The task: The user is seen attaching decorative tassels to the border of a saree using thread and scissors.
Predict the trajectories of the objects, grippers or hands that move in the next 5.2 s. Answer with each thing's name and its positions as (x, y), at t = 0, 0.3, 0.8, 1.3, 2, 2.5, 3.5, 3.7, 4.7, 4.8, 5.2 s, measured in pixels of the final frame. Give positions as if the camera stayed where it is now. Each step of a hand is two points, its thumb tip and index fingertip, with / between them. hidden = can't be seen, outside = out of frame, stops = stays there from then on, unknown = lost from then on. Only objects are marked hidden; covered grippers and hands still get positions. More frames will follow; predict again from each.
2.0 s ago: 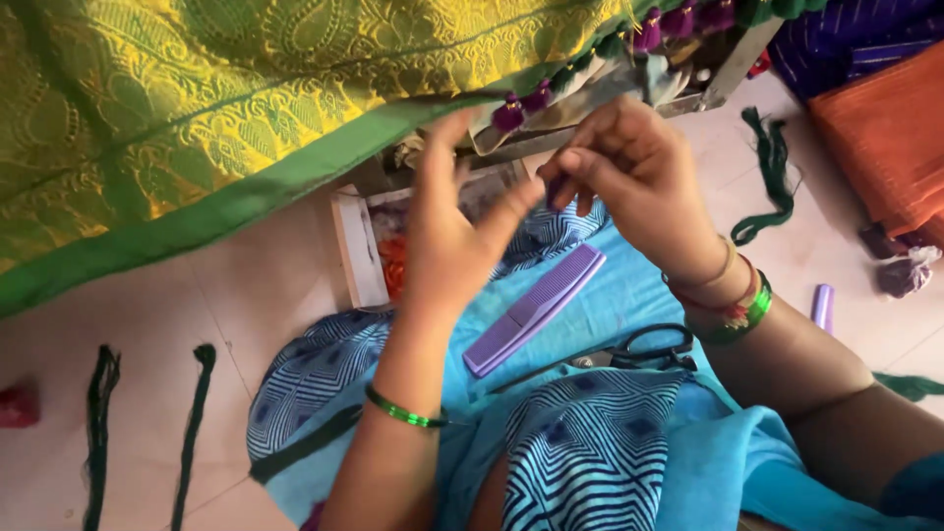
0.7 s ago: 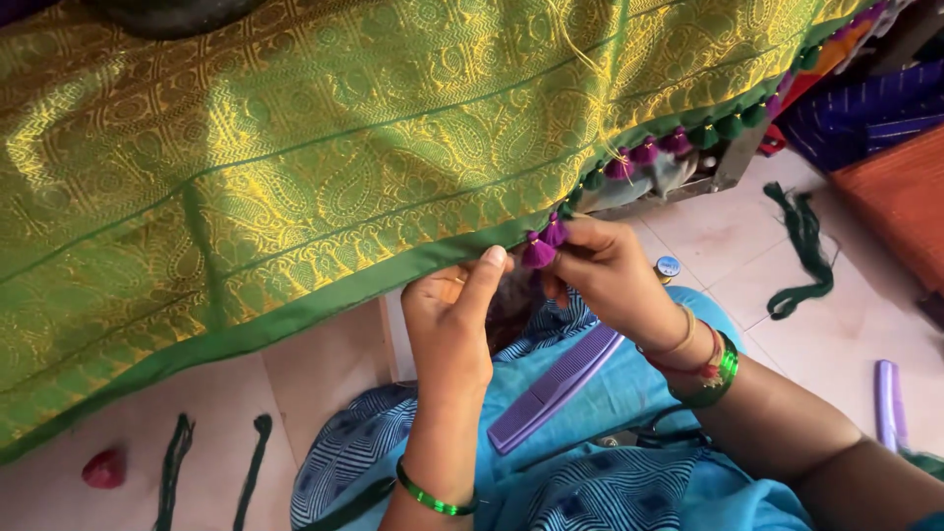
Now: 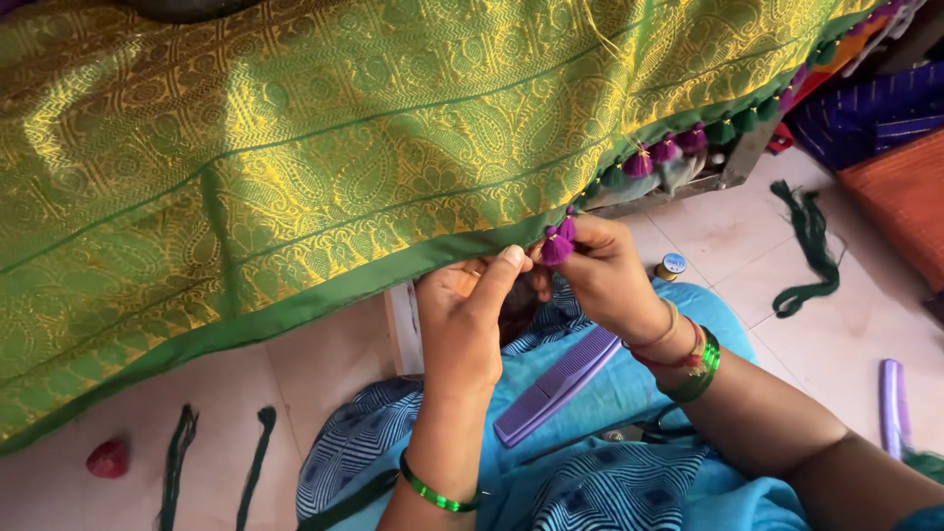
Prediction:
green and gold saree: (361, 140) (363, 137) (366, 137) (365, 122) (357, 130) (340, 143) (331, 143) (326, 143) (371, 129) (369, 126) (363, 132)
purple tassel: (547, 276) (542, 278) (533, 281) (524, 263) (524, 250) (514, 231) (509, 228) (502, 226) (518, 245) stops
sewing needle with thread: hidden hidden (583, 210) hidden hidden (551, 181) (506, 279) (500, 291) (530, 277) (527, 277) hidden
left hand: (519, 252)/(522, 255) (515, 236)/(528, 244) (511, 236)/(529, 242) (496, 210)/(525, 235) (501, 215)/(540, 225) (495, 221)/(525, 233) (497, 230)/(518, 223) (490, 229)/(509, 223) (513, 219)/(511, 209) (514, 220)/(508, 208) (506, 241)/(520, 240)
right hand: (541, 251)/(531, 254) (535, 245)/(535, 244) (573, 229)/(590, 218) (530, 216)/(535, 214) (553, 173)/(565, 172) (574, 156)/(584, 153) (524, 324)/(505, 318) (533, 345)/(522, 329) (541, 293)/(523, 307) (536, 300)/(521, 311) (534, 239)/(515, 237)

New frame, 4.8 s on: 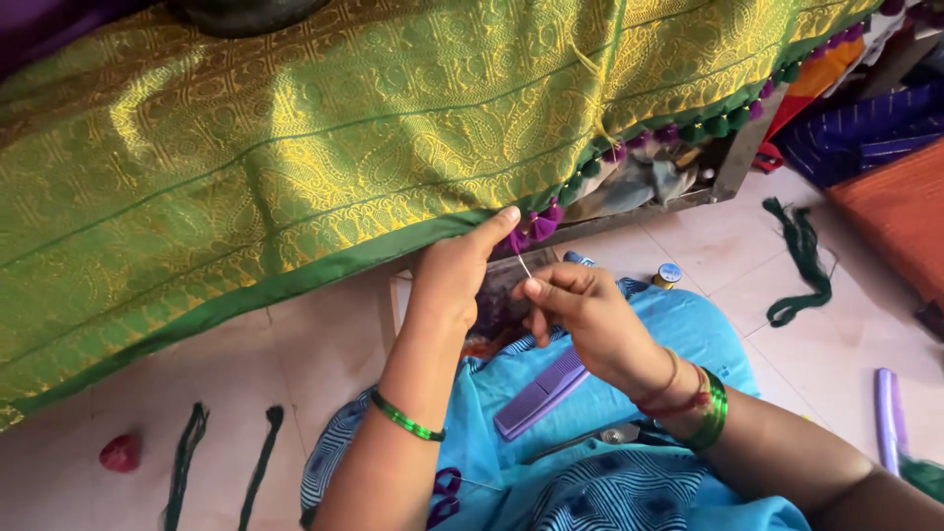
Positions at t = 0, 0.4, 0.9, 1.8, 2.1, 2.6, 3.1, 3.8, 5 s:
green and gold saree: (383, 133) (378, 138) (383, 141) (388, 154) (392, 149) (376, 154) (392, 145) (374, 140) (376, 144)
purple tassel: (516, 237) (512, 236) (543, 228) (543, 240) (533, 232) (528, 231) (516, 230) stops
sewing needle with thread: (524, 265) hidden hidden hidden (620, 147) (522, 260) (523, 258) (514, 264) (515, 282)
left hand: (510, 213)/(506, 206) (503, 232)/(517, 233) (511, 221)/(506, 219) (512, 239)/(517, 246) (509, 228)/(513, 221) (508, 226)/(515, 231) (494, 224)/(499, 223) (499, 222)/(508, 225) (498, 222)/(509, 224)
right hand: (531, 285)/(518, 297) (528, 229)/(512, 229) (516, 242)/(521, 227) (525, 254)/(519, 270) (609, 184)/(621, 166) (582, 199)/(579, 196) (830, 148)/(818, 161) (527, 290)/(505, 247) (525, 291)/(526, 265)

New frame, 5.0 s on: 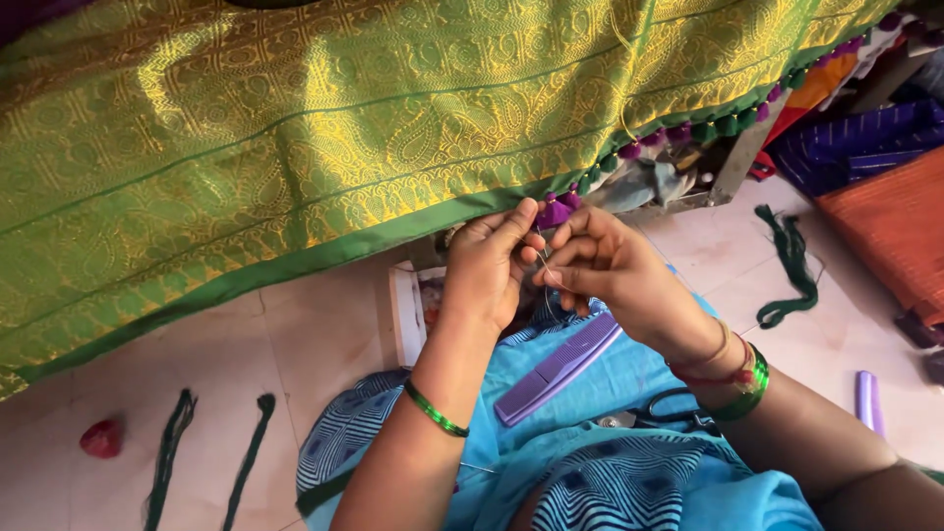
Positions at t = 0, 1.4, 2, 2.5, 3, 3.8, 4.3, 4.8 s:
purple tassel: (547, 215) (532, 220) (522, 229) (512, 238) hidden hidden (523, 233) (526, 228)
sewing needle with thread: (544, 265) hidden (527, 283) (527, 280) (528, 278) hidden hidden (556, 261)
left hand: (527, 206)/(537, 209) (513, 224)/(508, 212) (524, 236)/(523, 229) (528, 232)/(521, 224) (522, 236)/(520, 228) (523, 236)/(523, 218) (528, 241)/(514, 236) (529, 240)/(516, 239)
right hand: (555, 275)/(557, 248) (511, 218)/(497, 210) (556, 235)/(543, 218) (523, 220)/(508, 204) (544, 231)/(540, 215) (524, 214)/(516, 204) (543, 229)/(537, 232) (538, 227)/(538, 235)

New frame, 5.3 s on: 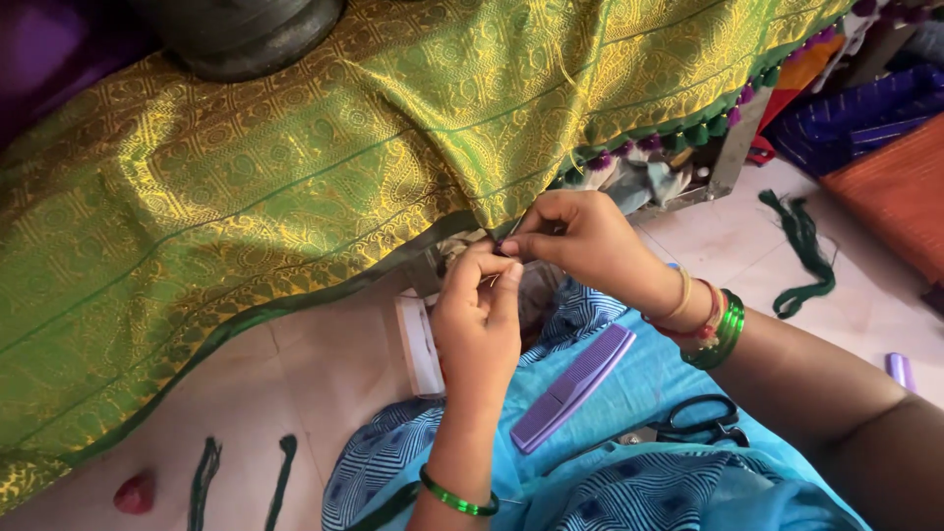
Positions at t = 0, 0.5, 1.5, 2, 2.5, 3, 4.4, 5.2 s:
purple tassel: (499, 245) (503, 250) (512, 262) (508, 260) (501, 258) (505, 258) (525, 241) hidden
left hand: (514, 265)/(508, 265) (512, 269)/(507, 259) (513, 282)/(512, 273) (504, 276)/(501, 258) (480, 266)/(483, 243) (486, 261)/(483, 252) (500, 251)/(498, 244) (488, 262)/(480, 260)
right hand: (514, 248)/(521, 246) (528, 255)/(507, 248) (525, 233)/(522, 228) (530, 265)/(529, 263) (541, 240)/(530, 242) (528, 262)/(531, 245) (554, 268)/(532, 263) (511, 263)/(488, 245)

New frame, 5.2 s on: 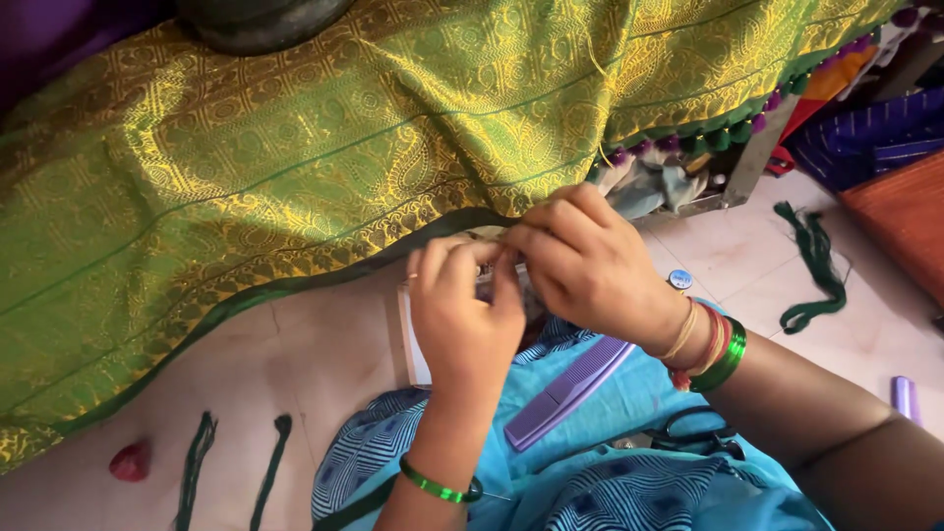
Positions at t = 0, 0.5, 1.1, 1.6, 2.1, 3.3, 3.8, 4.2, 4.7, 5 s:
purple tassel: hidden hidden (509, 258) (505, 245) (512, 249) (521, 276) stops
sewing needle with thread: hidden hidden (517, 256) (501, 255) hidden hidden (515, 308) (519, 311) (529, 332) (499, 367)
black-handled scissors: (649, 440) (649, 440) (649, 440) (649, 440) (677, 467) (683, 335) (701, 274) (690, 264) (701, 250) (661, 325)
left hand: (505, 255)/(496, 252) (537, 264)/(528, 256) (485, 253)/(477, 259) (496, 280)/(490, 274) (488, 263)/(486, 261) (486, 281)/(489, 256) (501, 289)/(508, 291) (510, 294)/(511, 301) (518, 313)/(514, 313) (492, 356)/(488, 356)
right hand: (529, 257)/(508, 237) (557, 261)/(549, 247) (548, 253)/(555, 250) (563, 363)/(560, 354) (761, 488)/(730, 461) (711, 391)/(724, 331) (777, 305)/(793, 254) (791, 287)/(799, 247) (778, 289)/(768, 252) (757, 346)/(717, 302)

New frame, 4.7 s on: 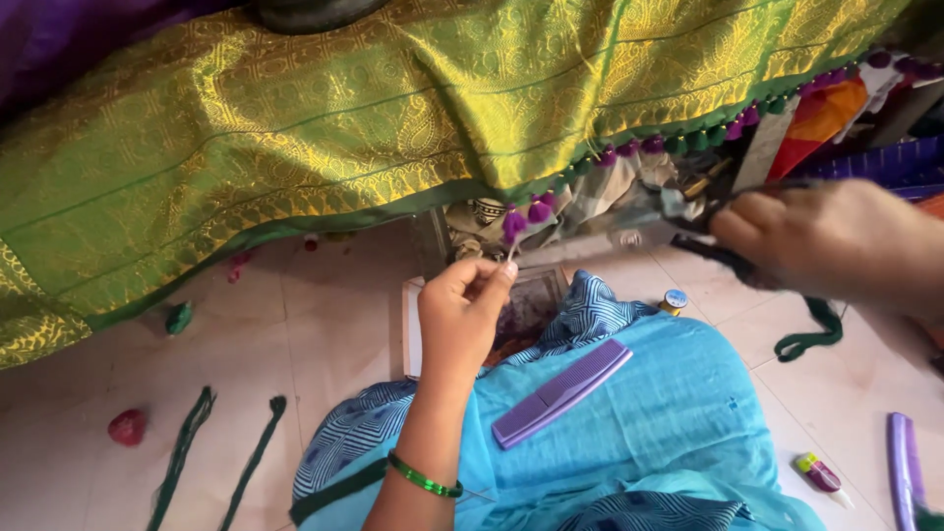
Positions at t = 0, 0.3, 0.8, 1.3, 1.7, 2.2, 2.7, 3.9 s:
purple tassel: (513, 224) (513, 224) (513, 224) (513, 224) (513, 224) (513, 224) (501, 198) (495, 191)
sewing needle with thread: (510, 255) (489, 299) (511, 310) (529, 318) (590, 333) (675, 354) (772, 377) (772, 377)
black-handled scissors: (667, 209) (641, 291) (622, 420) (622, 420) (622, 420) (622, 420) (618, 406) (601, 180)
left hand: (511, 268)/(509, 271) (488, 314)/(484, 314) (529, 325)/(528, 327) (529, 334)/(524, 335) (468, 274)/(459, 256) (431, 216)/(442, 213) (500, 207)/(504, 213) (500, 212)/(513, 212)
right hand: (747, 262)/(736, 227) (734, 323)/(698, 282) (584, 347)/(565, 320) (538, 314)/(536, 292) (660, 268)/(656, 271) (750, 374)/(780, 389) (691, 450)/(675, 416) (652, 254)/(660, 204)

